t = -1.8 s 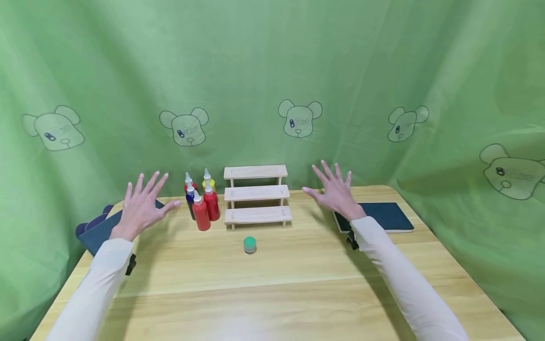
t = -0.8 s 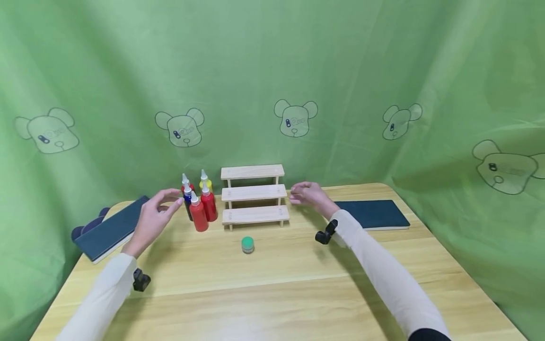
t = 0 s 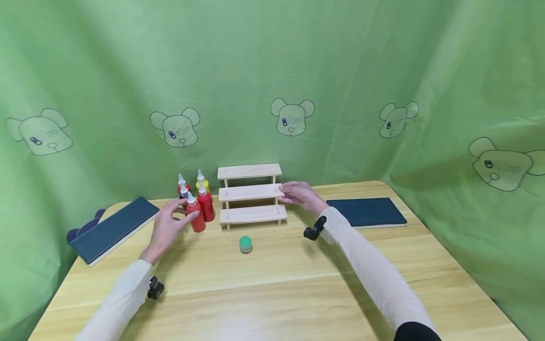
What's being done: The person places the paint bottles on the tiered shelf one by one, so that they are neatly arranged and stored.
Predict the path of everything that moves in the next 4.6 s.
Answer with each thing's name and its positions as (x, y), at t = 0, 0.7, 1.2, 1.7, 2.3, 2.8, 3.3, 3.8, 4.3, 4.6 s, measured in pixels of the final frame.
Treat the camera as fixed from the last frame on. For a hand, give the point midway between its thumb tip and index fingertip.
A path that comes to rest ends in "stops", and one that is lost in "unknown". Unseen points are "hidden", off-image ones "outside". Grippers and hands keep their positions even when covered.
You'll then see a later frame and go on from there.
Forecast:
red paint bottle: (196, 216) (197, 217) (199, 221) (204, 195) (226, 169) (256, 161) (265, 156) stops
left hand: (209, 205) (210, 209) (213, 210) (218, 182) (239, 157) (272, 150) (281, 145) (282, 145) (282, 146) (276, 147)

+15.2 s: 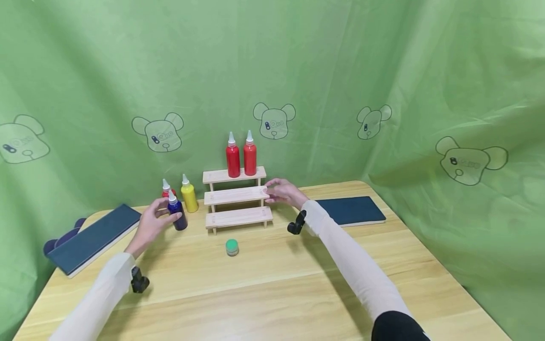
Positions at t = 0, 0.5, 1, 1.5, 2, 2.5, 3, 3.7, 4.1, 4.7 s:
dark blue paint bottle: (177, 214) (177, 198) (190, 177) (202, 164) (212, 162) stops
left hand: (191, 206) (190, 187) (204, 168) (215, 154) (225, 153) (228, 153) (226, 153) (204, 153) (184, 156) (175, 180)

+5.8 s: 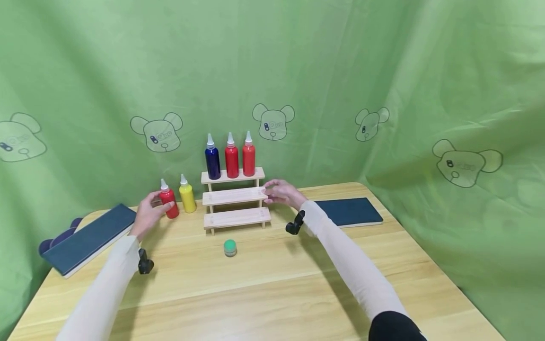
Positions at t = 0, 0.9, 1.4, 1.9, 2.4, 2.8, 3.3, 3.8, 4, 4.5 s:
red paint bottle: (169, 202) (165, 189) (186, 181) (220, 177) (242, 181) (248, 180) stops
left hand: (184, 196) (180, 180) (201, 172) (235, 168) (257, 173) (263, 173) (258, 171) (200, 174) (199, 183) (199, 189)

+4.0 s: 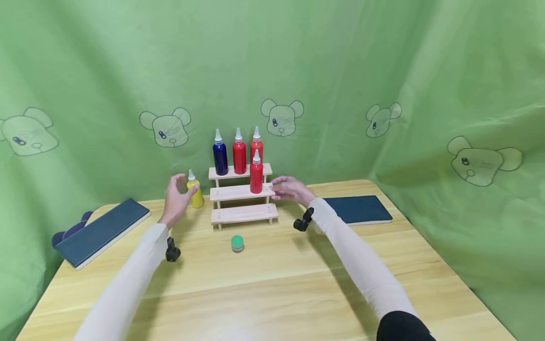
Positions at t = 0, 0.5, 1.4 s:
yellow paint bottle: (195, 192) (195, 193) (230, 177)
left hand: (206, 179) (207, 185) (244, 168)

